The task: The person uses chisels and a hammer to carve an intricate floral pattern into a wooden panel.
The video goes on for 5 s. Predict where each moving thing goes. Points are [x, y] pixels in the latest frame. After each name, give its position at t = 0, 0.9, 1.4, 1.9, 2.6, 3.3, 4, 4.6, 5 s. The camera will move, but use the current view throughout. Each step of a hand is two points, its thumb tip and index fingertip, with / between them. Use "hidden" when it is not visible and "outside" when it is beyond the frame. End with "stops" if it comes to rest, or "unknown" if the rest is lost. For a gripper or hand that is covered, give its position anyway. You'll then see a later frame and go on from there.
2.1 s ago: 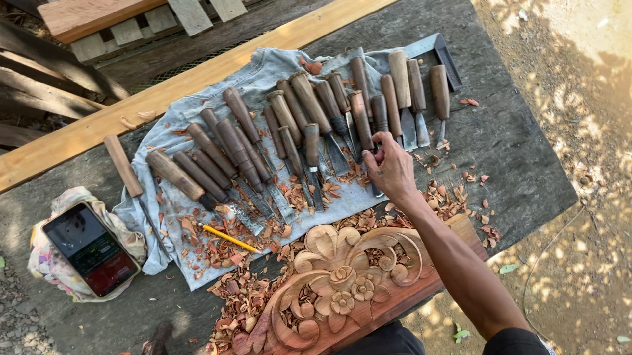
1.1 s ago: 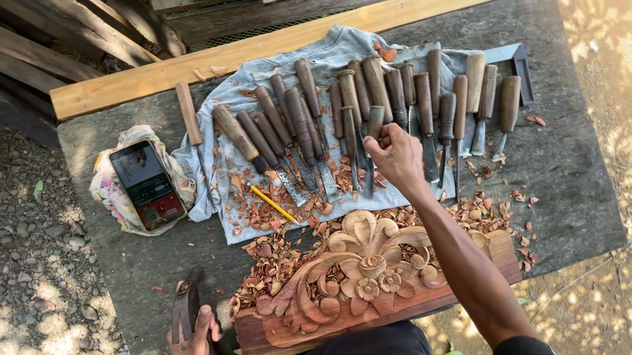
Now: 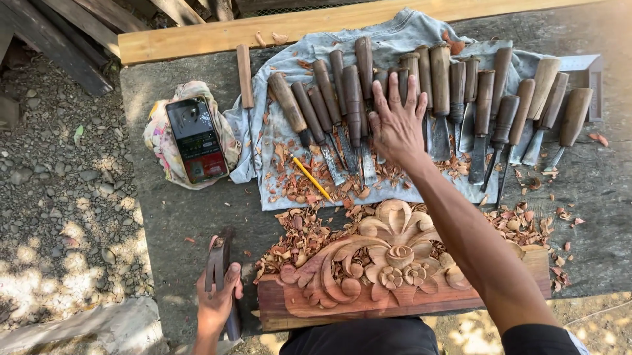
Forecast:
claw hammer with dark handle: [221, 276] [227, 272] [228, 257] [320, 234] [490, 331] [478, 321] [480, 316] [479, 340] [472, 308]
flat-bladed chisel with brown wooden handle: [326, 126] [361, 147] [472, 325] [467, 296] hidden hidden hidden hidden hidden
left hand: [236, 263]/[238, 273] [244, 268]/[236, 262] [246, 256]/[225, 223] [336, 261]/[328, 199] [461, 275]/[516, 284] [451, 283]/[509, 288] [458, 268]/[506, 274] [471, 294]/[482, 295] [466, 288]/[507, 289]
right hand: [371, 112]/[377, 80] [358, 182]/[360, 175] [415, 298]/[427, 297] [415, 279]/[434, 279] [392, 293]/[406, 293] [383, 313]/[393, 312] [371, 324]/[379, 321] [365, 340]/[372, 336] [361, 342]/[367, 338]

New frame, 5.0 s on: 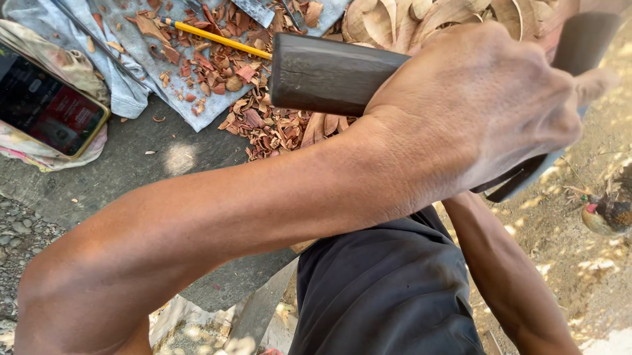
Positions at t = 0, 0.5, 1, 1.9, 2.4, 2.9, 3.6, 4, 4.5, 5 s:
claw hammer with dark handle: [563, 108] [572, 121] [415, 114] [203, 271] [226, 271] [283, 307] [341, 245] [321, 261] [350, 181] [358, 205]
flat-bladed chisel with brown wooden handle: hidden hidden [543, 129] outside [428, 167] [414, 132] [434, 112] [430, 112] [424, 101] [430, 105]
left hand: [540, 80]/outside [521, 89]/outside [379, 150]/[429, 54] [218, 283]/[186, 261] [248, 265]/[187, 251] [309, 314]/[229, 311] [314, 239]/[360, 236] [303, 251]/[330, 260] [401, 172]/[321, 187] unknown
right hand: [399, 177]/[402, 168] [401, 170]/[404, 159] [461, 155]/[479, 129] [575, 73]/[592, 49] [447, 172]/[430, 148] [428, 145]/[416, 122] [450, 126]/[436, 103] [444, 126]/[431, 104] [440, 116]/[428, 98] [445, 117]/[433, 102]

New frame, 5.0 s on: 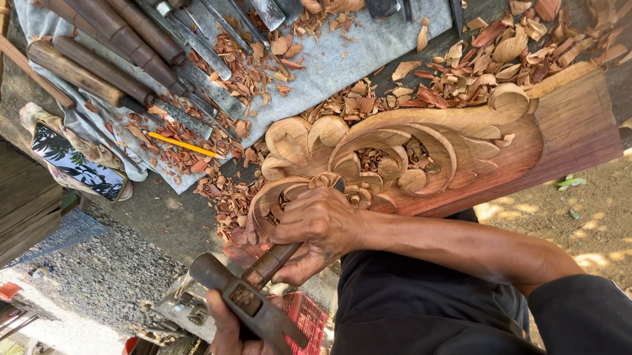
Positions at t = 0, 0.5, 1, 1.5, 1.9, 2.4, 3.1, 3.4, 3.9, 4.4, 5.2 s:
claw hammer with dark handle: [215, 316] [246, 305] [204, 326] [229, 320] [197, 333] [200, 339] [195, 292] [186, 254] hidden hidden hidden
flat-bladed chisel with brown wooden handle: [274, 258] [278, 261] [276, 264] [280, 268] [277, 285] [276, 273] [309, 327] [306, 301] [267, 309] [455, 271] [478, 314]
right hand: [278, 276]/[291, 245] [286, 279]/[288, 242] [281, 282]/[295, 248] [291, 283]/[302, 250] [282, 298]/[297, 261] [286, 288]/[296, 255] [313, 353]/[322, 311] [323, 302]/[324, 310] [318, 333]/[287, 276] [454, 332]/[488, 242] [575, 353]/[554, 247]

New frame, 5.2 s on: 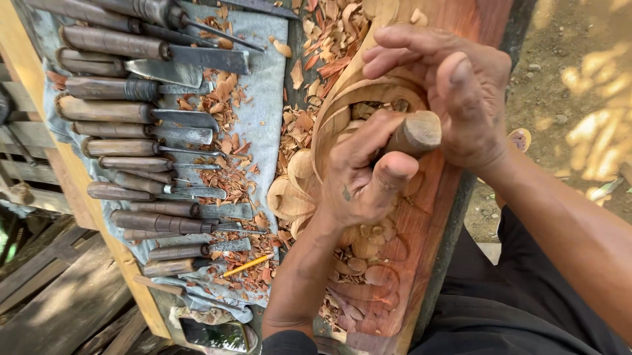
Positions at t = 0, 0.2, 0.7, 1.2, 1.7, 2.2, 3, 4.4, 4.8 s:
flat-bladed chisel with brown wooden handle: [407, 138] [415, 134] [326, 111] [321, 132] [353, 122] [336, 138] [363, 127] [342, 206] [349, 195]
left hand: [405, 167]/[415, 128] [416, 155]/[420, 134] [317, 132]/[350, 108] [308, 147]/[349, 124] [324, 142]/[366, 138] [338, 152]/[361, 122] [333, 128]/[359, 120] [360, 269]/[353, 268] [358, 242]/[363, 246]
right hand: [458, 71]/[390, 45] [467, 42]/[395, 32] [436, 46]/[385, 32] [406, 35]/[363, 25] [396, 48]/[360, 40] [406, 39]/[371, 36] [397, 39]/[366, 44] [394, 24]/[364, 38] [381, 12]/[361, 29]

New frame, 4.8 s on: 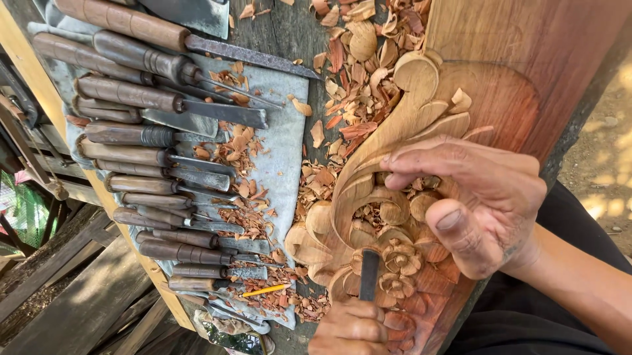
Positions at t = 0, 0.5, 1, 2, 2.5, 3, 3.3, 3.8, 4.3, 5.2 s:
flat-bladed chisel with brown wooden handle: [367, 288] [370, 284] [370, 282] [367, 279] [318, 319] outside outside outside outside outside
left hand: outside/[381, 349] [382, 351]/[383, 347] [388, 351]/[387, 344] outside/[383, 347] outside outside outside/[251, 354] outside [156, 345]/outside outside
right hand: [437, 208]/[401, 162] [435, 208]/[400, 161] [435, 209]/[402, 161] [429, 202]/[395, 155] [427, 204]/[395, 159] [457, 182]/[429, 153] [447, 182]/[423, 158] [374, 340]/[325, 316] [408, 354]/[359, 341] [366, 354]/[340, 337]

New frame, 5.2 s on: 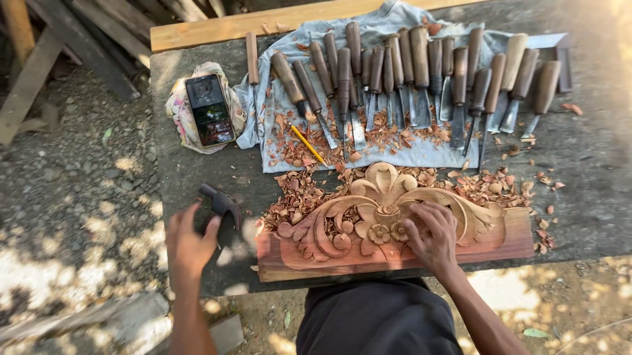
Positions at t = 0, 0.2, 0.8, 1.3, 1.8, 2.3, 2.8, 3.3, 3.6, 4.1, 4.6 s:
claw hammer with dark handle: [219, 209] [219, 206] [215, 231] [217, 226] [220, 215] [224, 221] [222, 212] [198, 180] [249, 148] [246, 149] [258, 143]
narrow chisel with long dark handle: [344, 94] [344, 94] [422, 64] [492, 223] [481, 226] [505, 231] [350, 261] [287, 202] [296, 203] stops
left hand: [221, 218]/[203, 203] [218, 239]/[200, 229] [224, 253]/[202, 255] [229, 244]/[207, 248] [231, 236]/[213, 239] [235, 236]/[216, 241] [221, 219]/[224, 219] [198, 194]/[208, 209] [240, 174]/[254, 168] [248, 187]/[251, 180] [254, 184]/[265, 169]
right hand: [403, 220]/[406, 204] [367, 134]/[384, 111] [420, 86]/[415, 71] [489, 232]/[502, 229] [479, 232]/[498, 222] [492, 226]/[509, 235] [373, 252]/[378, 238] [347, 188]/[342, 174] [357, 189]/[350, 183] [351, 188]/[357, 182] [352, 185]/[360, 183]

